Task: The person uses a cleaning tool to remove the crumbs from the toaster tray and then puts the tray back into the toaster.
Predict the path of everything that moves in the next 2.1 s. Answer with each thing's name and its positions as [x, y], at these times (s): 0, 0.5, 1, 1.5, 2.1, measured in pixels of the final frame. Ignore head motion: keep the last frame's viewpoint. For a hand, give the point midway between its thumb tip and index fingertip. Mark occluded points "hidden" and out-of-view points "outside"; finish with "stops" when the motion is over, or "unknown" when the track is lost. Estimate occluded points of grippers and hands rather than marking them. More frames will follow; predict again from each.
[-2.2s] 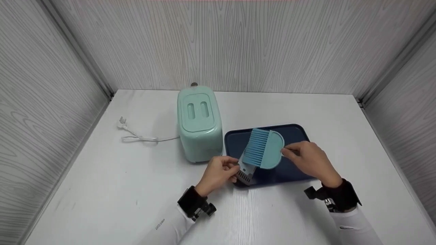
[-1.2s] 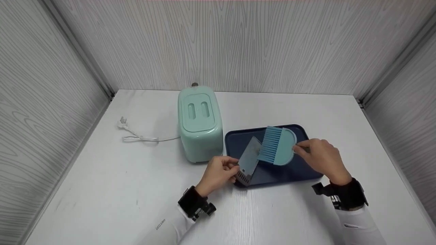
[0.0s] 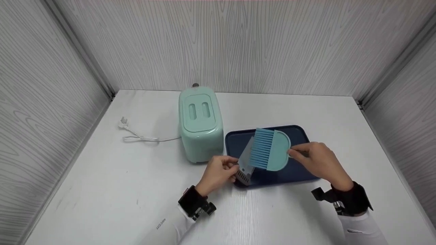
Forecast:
teal hand brush: [270, 150] [266, 160] [269, 159] [274, 155] [278, 148]
right hand: [285, 149] [280, 158] [283, 159] [286, 155] [290, 150]

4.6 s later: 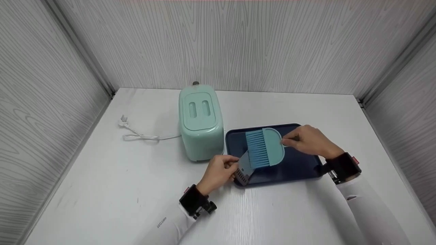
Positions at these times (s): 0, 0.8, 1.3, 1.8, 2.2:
teal hand brush: [266, 148] [276, 144] [283, 141] [269, 146] [259, 152]
gray metal crumb tray: [245, 168] [248, 162] [250, 161] [245, 167] [241, 177]
right hand: [278, 139] [288, 137] [295, 134] [284, 139] [274, 145]

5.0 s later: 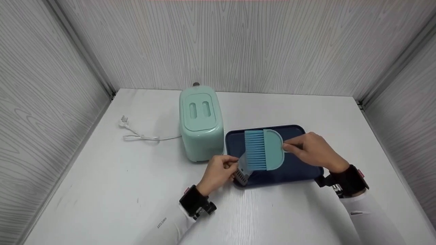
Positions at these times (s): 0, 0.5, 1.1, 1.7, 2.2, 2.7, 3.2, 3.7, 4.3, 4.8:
teal hand brush: [264, 150] [260, 155] [264, 155] [271, 151] [275, 148] [279, 145] [285, 140] [283, 135] [272, 138] [275, 140]
gray metal crumb tray: [243, 170] [241, 176] [243, 170] [246, 166] [248, 163] stops
right hand: [280, 145] [275, 149] [278, 149] [285, 147] [289, 144] [292, 143] [298, 136] [297, 131] [286, 136] [288, 136]

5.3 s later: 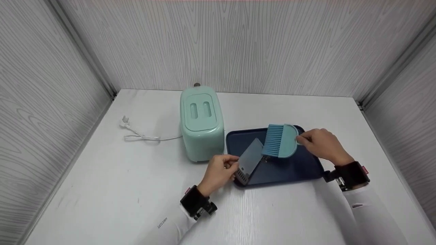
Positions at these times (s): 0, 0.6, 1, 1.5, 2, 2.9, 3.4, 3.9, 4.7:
teal hand brush: [281, 141] [286, 139] [280, 133] [270, 135] [277, 138] [288, 138] [280, 140] [271, 149] [275, 147]
right hand: [294, 137] [299, 135] [296, 134] [288, 137] [293, 139] [303, 140] [294, 139] [287, 151] [291, 150]

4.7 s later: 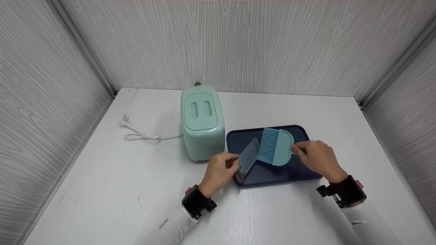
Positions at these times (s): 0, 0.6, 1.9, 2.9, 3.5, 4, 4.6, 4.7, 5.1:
teal hand brush: [276, 147] [280, 142] [279, 136] [281, 140] [269, 155] [262, 159] [264, 158] [264, 157] [270, 153]
right hand: [292, 150] [294, 144] [292, 141] [294, 140] [286, 157] [277, 159] [278, 159] [279, 158] [283, 155]

